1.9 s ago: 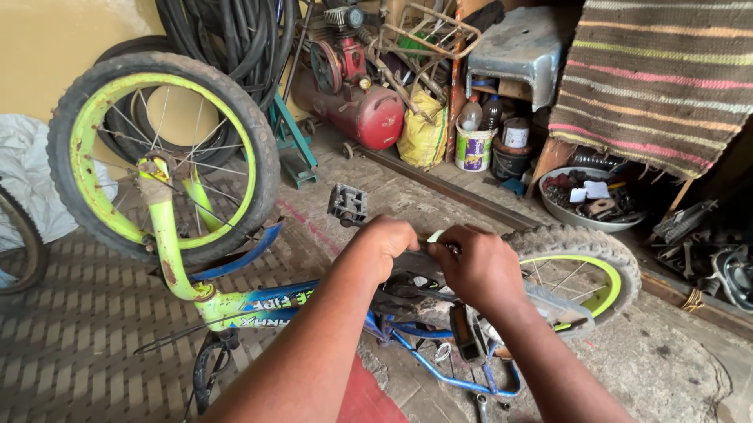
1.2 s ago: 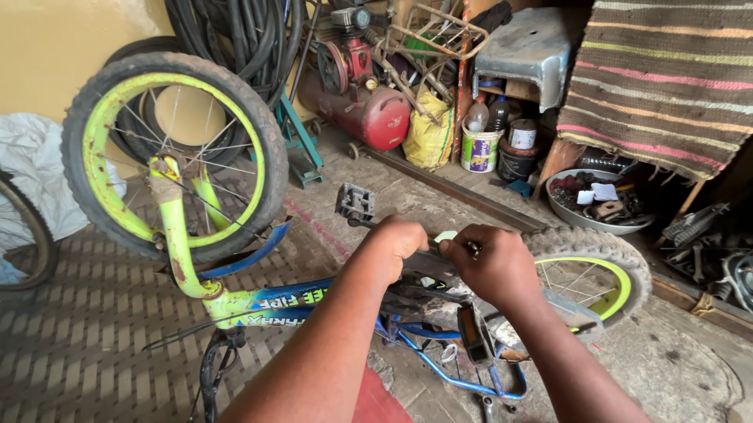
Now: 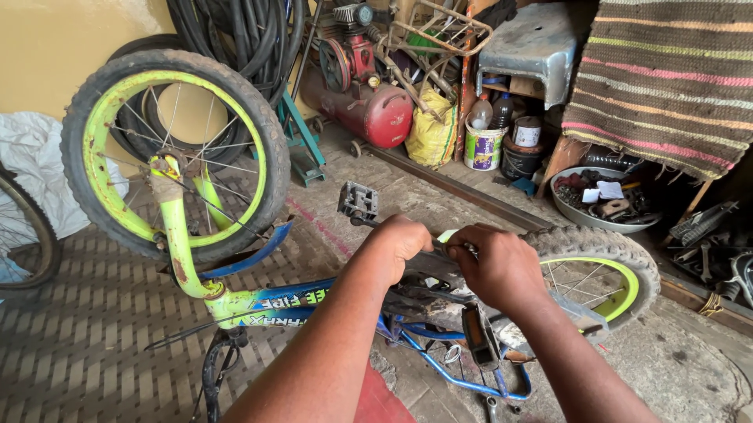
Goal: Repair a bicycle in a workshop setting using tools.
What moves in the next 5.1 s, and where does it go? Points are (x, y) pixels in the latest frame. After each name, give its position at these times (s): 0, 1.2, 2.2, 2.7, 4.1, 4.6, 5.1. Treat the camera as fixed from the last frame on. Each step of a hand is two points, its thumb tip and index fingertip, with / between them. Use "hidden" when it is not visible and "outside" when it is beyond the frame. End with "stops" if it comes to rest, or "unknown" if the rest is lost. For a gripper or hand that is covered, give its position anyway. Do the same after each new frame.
small metal wrench: (468, 250) (473, 250) (465, 252) (466, 251) outside outside outside
left hand: (432, 243)/(427, 240) (432, 244)/(430, 242) (434, 243)/(431, 242) (435, 245)/(432, 243) outside outside outside/(555, 419)
right hand: (452, 251)/(455, 244) (452, 251)/(456, 246) (454, 251)/(455, 244) (453, 250)/(456, 244) outside outside outside

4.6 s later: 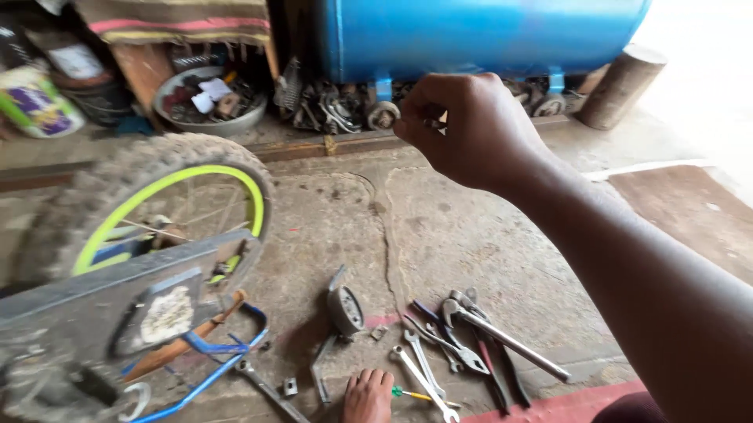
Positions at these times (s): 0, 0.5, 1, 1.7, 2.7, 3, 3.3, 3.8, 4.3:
green-handled screwdriver: (406, 392) (246, 383) outside outside hidden hidden hidden hidden hidden
small metal wrench: (438, 121) (206, 178) outside outside outside outside outside outside outside
left hand: (387, 390)/(386, 384) outside/(192, 393) outside outside outside outside outside outside outside
right hand: (401, 123)/(412, 120) (228, 102)/(245, 94) outside outside outside outside outside outside outside

